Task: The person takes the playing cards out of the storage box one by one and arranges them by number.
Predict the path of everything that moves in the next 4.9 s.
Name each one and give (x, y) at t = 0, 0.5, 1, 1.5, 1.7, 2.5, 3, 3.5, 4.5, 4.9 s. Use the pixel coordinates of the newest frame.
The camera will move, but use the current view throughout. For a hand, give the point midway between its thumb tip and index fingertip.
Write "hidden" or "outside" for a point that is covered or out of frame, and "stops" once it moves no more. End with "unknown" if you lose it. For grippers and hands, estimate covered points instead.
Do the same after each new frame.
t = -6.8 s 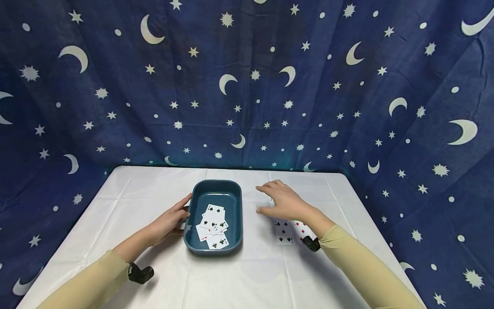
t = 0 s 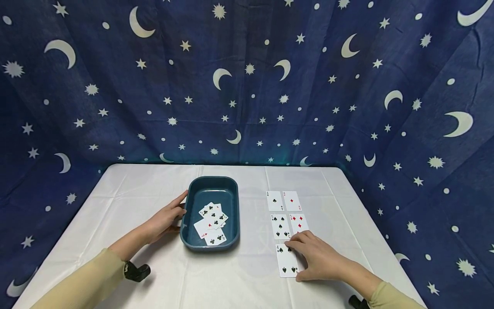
right hand: (293, 263) (293, 263) (290, 249) (276, 215) (266, 203) (221, 203) (217, 212) (215, 213) (214, 213) (214, 208)

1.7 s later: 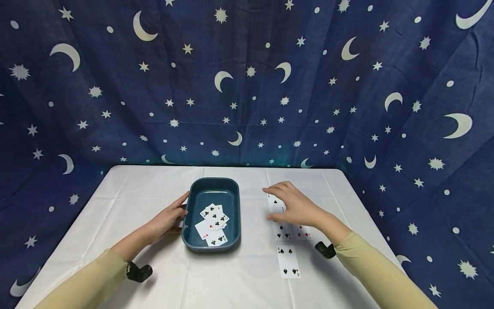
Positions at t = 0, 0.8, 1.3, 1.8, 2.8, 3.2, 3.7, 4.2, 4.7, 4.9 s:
five of clubs card: (215, 216) (215, 216) (215, 216) (215, 216) (213, 217) (213, 211) (219, 201) (238, 193) (263, 195) (275, 198)
right hand: (267, 204) (222, 204) (218, 213) (216, 214) (215, 214) (215, 209) (223, 200) (242, 193) (268, 195) (280, 198)

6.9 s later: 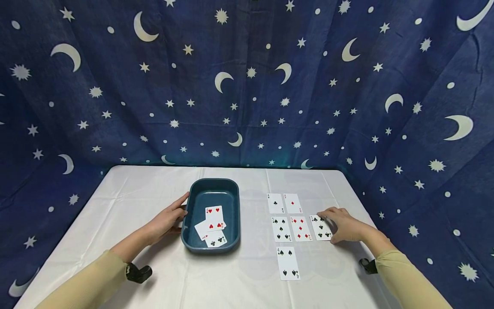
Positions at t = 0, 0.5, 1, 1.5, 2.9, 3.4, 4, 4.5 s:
right hand: (327, 230) (327, 231) (327, 231) (324, 214) (225, 203) (217, 215) (218, 220) (218, 220)

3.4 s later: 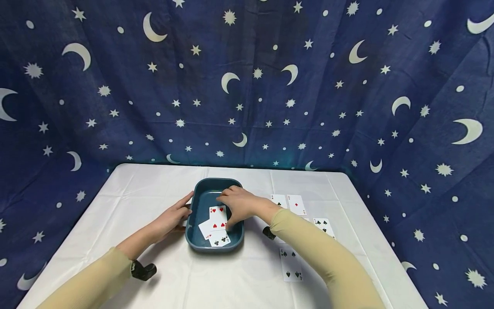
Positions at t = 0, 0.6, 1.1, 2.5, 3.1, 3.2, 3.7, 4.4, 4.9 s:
four of hearts card: (218, 218) (218, 218) (218, 219) (223, 206) (256, 204) (263, 206) (288, 218) (311, 245) (315, 257)
right hand: (221, 215) (222, 220) (222, 220) (227, 207) (262, 204) (268, 206) (293, 219) (318, 246) (322, 259)

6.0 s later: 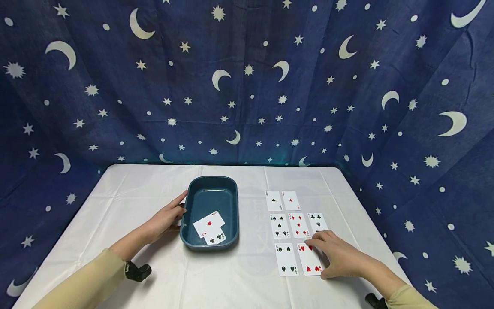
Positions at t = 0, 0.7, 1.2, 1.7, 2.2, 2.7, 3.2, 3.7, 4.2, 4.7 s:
right hand: (316, 260) (316, 259) (305, 237) (271, 209) (235, 204) (220, 210) (219, 220) (218, 224) (214, 225) (215, 229)

